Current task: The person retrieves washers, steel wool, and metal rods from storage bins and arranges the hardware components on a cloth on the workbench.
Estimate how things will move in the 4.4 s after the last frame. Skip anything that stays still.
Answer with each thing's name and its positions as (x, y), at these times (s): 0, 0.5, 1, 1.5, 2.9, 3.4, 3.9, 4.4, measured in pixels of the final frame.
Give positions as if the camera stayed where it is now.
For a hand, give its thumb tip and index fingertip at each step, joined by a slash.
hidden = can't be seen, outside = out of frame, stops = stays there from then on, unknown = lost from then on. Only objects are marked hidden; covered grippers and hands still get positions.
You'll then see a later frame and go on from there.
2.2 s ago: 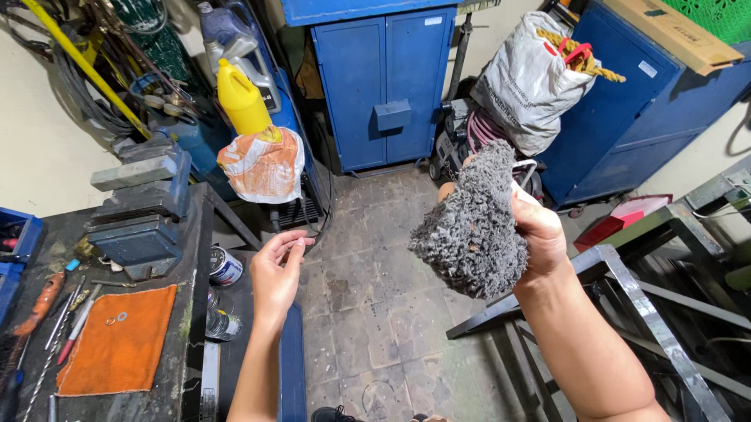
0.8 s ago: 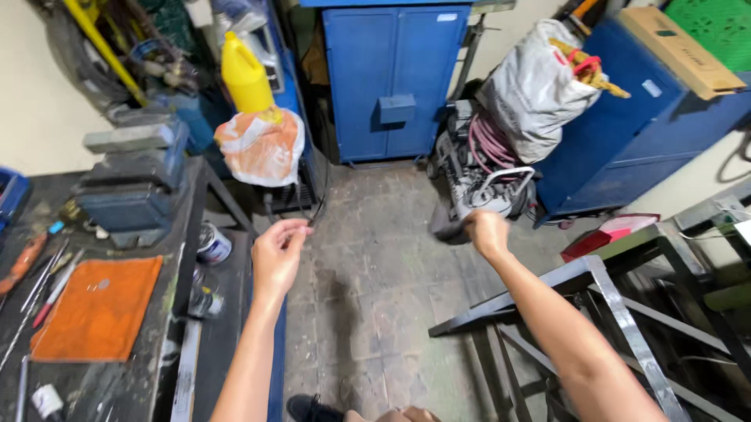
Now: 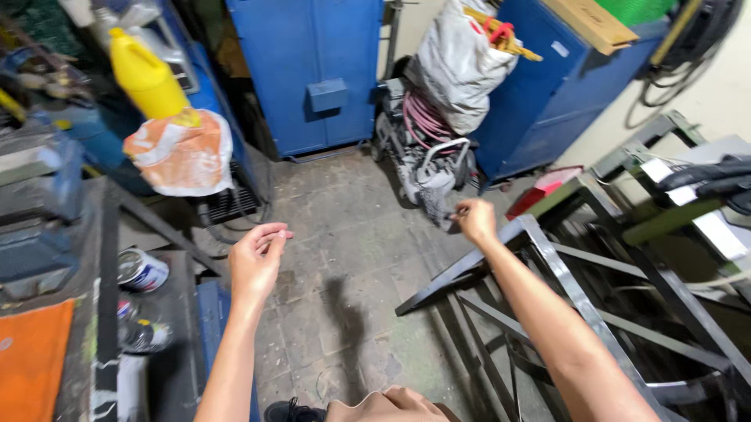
gray steel wool pad: (439, 202) (537, 203) (529, 259) (544, 266) hidden hidden hidden hidden
left hand: (283, 233)/(285, 226) (352, 232)/(354, 227) (380, 244)/(382, 239) (383, 246)/(377, 244) (298, 253)/(317, 249) (165, 292)/(191, 268) (87, 368)/(78, 367) (102, 350)/(43, 340)
right hand: (453, 217)/(458, 209) (574, 186)/(587, 180) (517, 286)/(519, 280) (479, 257)/(475, 261) (317, 242)/(302, 218) (200, 305)/(184, 282) (169, 284)/(176, 285) (147, 287)/(114, 248)

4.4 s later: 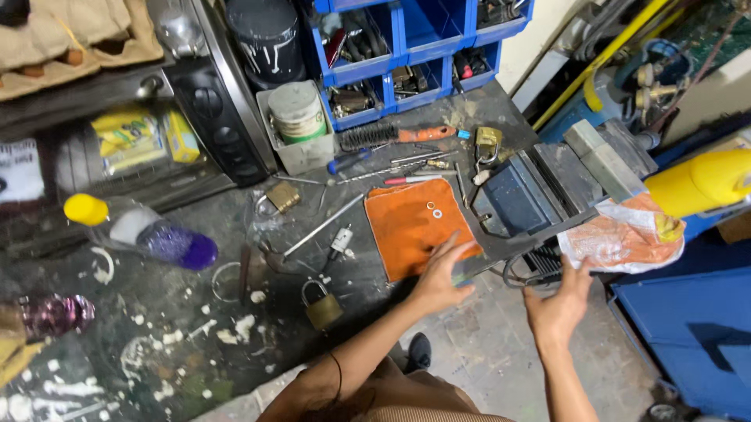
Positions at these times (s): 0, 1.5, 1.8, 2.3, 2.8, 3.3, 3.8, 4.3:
shiny metal rod: (460, 184) (455, 172) (460, 180) (413, 234) (422, 238) stops
longer metal rod: (417, 157) (417, 157) (417, 157) (417, 157) (417, 157) (432, 153) (435, 152) (422, 190)
left hand: (473, 287)/(473, 240) (361, 277)/(357, 271) (332, 262)/(329, 256) (363, 225)/(358, 222) (373, 160)/(374, 161) (405, 159)/(405, 162) (406, 162)/(407, 160) (416, 207)/(407, 214)
right hand: (525, 288)/(565, 256) (460, 183)/(465, 186) (458, 190)/(468, 197) (426, 242)/(433, 243) (467, 247)/(470, 246) (475, 243)/(479, 240) (472, 246)/(475, 243) (453, 249)/(458, 247)

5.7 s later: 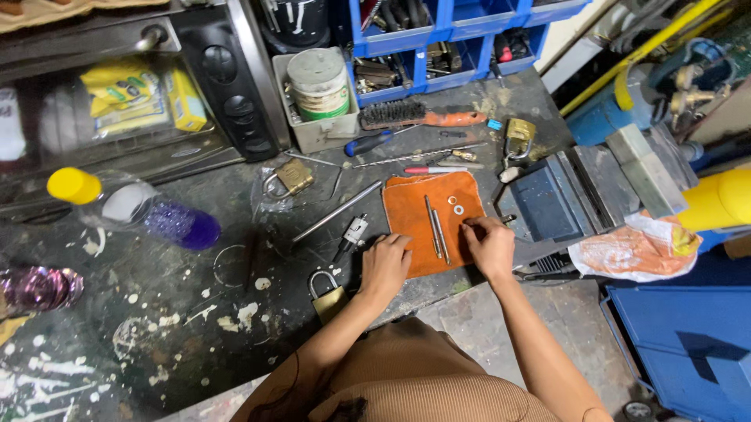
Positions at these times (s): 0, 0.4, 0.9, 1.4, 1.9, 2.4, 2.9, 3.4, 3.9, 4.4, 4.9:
orange cloth: (432, 223) (432, 223) (432, 223) (432, 223) (432, 223) (432, 223) (442, 218) (449, 217) (457, 217) stops
left hand: (409, 251)/(408, 239) (391, 249)/(390, 243) (238, 231)/(235, 226) (191, 248)/(184, 243) (194, 267)/(191, 261) (382, 269)/(377, 261) (383, 252)/(387, 243) (405, 230)/(410, 222) (443, 232)/(452, 202) (445, 233)/(446, 204) (449, 234)/(448, 202)
right hand: (464, 227)/(470, 222) (452, 234)/(456, 229) (481, 232)/(485, 228) (484, 222)/(497, 221) (468, 242)/(477, 239) (389, 281)/(403, 263) (414, 254)/(417, 249) (429, 253)/(432, 251) (464, 254)/(472, 245) (437, 276)/(449, 243) (443, 273)/(450, 244)

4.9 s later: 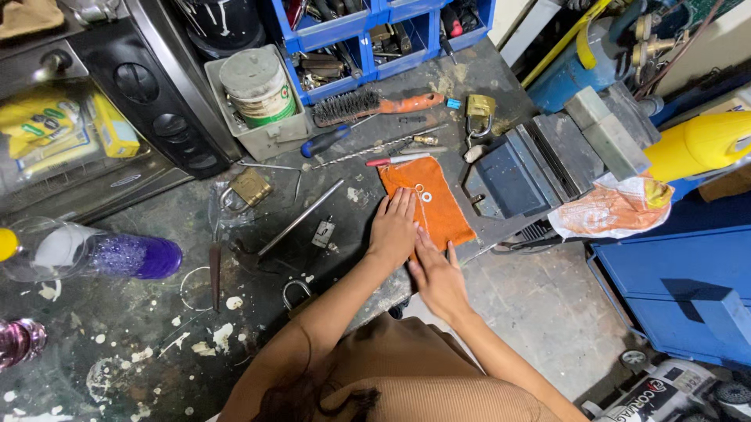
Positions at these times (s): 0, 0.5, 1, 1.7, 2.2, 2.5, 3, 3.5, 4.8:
orange cloth: (427, 204) (429, 204) (439, 189) (432, 208) (418, 226) (399, 229) (393, 229) (392, 232) (405, 219)
left hand: (416, 222)/(410, 191) (413, 188)/(416, 183) (432, 207)/(429, 184) (424, 198)/(424, 183) (396, 208)/(381, 209) (361, 221)/(354, 207) (379, 250)/(376, 228) (380, 254)/(380, 229) (386, 240)/(390, 221)
right hand: (412, 265)/(415, 234) (433, 230)/(435, 219) (426, 239)/(438, 213) (441, 245)/(445, 235) (376, 276)/(364, 258) (382, 274)/(385, 267) (395, 237)/(403, 229) (438, 239)/(446, 233) (415, 238)/(422, 233)

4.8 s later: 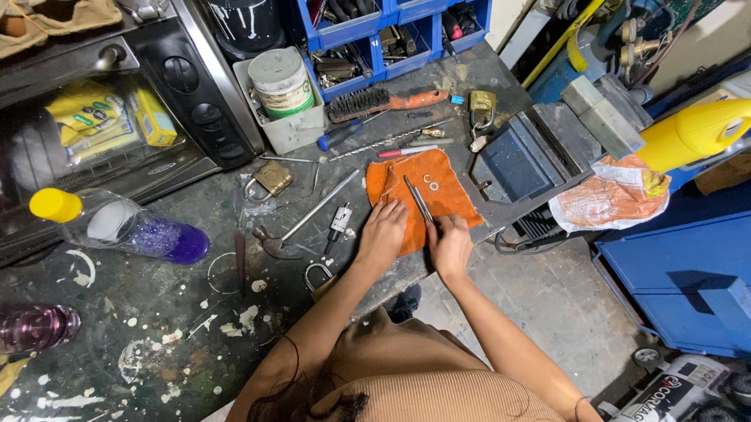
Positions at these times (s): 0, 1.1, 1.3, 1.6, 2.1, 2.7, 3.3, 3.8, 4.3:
shiny metal rod: (425, 205) (425, 205) (425, 205) hidden hidden hidden (433, 207) (428, 183) (431, 183)
longer metal rod: (417, 200) (437, 177) (450, 168) (511, 146) (562, 128) (507, 160) (430, 172) (421, 181) (431, 179)
left hand: (401, 226)/(405, 207) (418, 192)/(423, 184) (435, 187)/(441, 186) (470, 186)/(482, 190) (498, 188)/(506, 192) (479, 184)/(491, 192) (425, 185)/(426, 183) (418, 189)/(415, 190) (428, 192)/(427, 193)
right hand: (429, 223)/(435, 218) (473, 219)/(477, 217) (481, 210)/(477, 210) (512, 168)/(502, 167) (532, 151)/(526, 158) (504, 153)/(494, 165) (439, 217)/(442, 216) (437, 202)/(434, 202) (433, 206)/(432, 205)

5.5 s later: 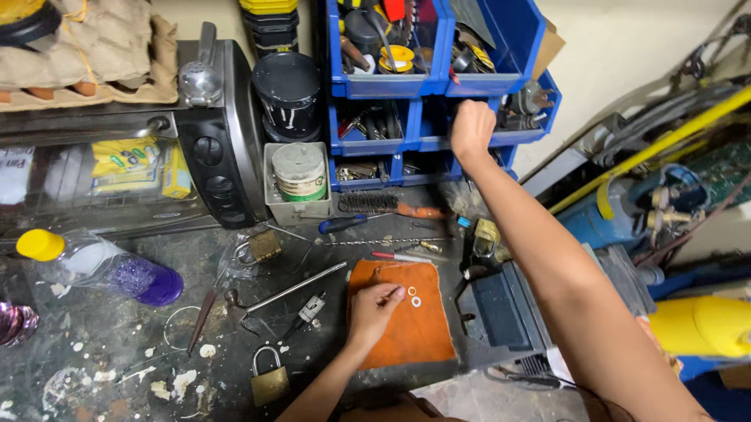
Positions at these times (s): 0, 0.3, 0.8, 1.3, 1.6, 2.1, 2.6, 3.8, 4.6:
gray marker with red cap: (400, 257) (400, 257) (400, 257) (400, 257) (406, 261) (411, 259) (395, 263) (397, 302) (392, 299)
small flat metal file: (426, 254) (426, 254) (426, 254) (426, 254) (426, 254) (426, 254) (403, 254) (415, 315) (415, 317)
left hand: (402, 291)/(401, 287) (403, 297)/(401, 293) (395, 305)/(393, 300) (388, 295)/(383, 291) (389, 269)/(385, 260) (383, 259)/(388, 253) (384, 278)/(381, 278) (380, 328)/(376, 321) (377, 321)/(378, 318)
right hand: (461, 115)/(460, 117) (458, 96)/(458, 87) (456, 101)/(457, 98) (455, 104)/(452, 101) (458, 102)/(458, 82) (462, 96)/(463, 90) (460, 224)/(462, 223) (413, 339)/(419, 330) (419, 342)/(421, 331)

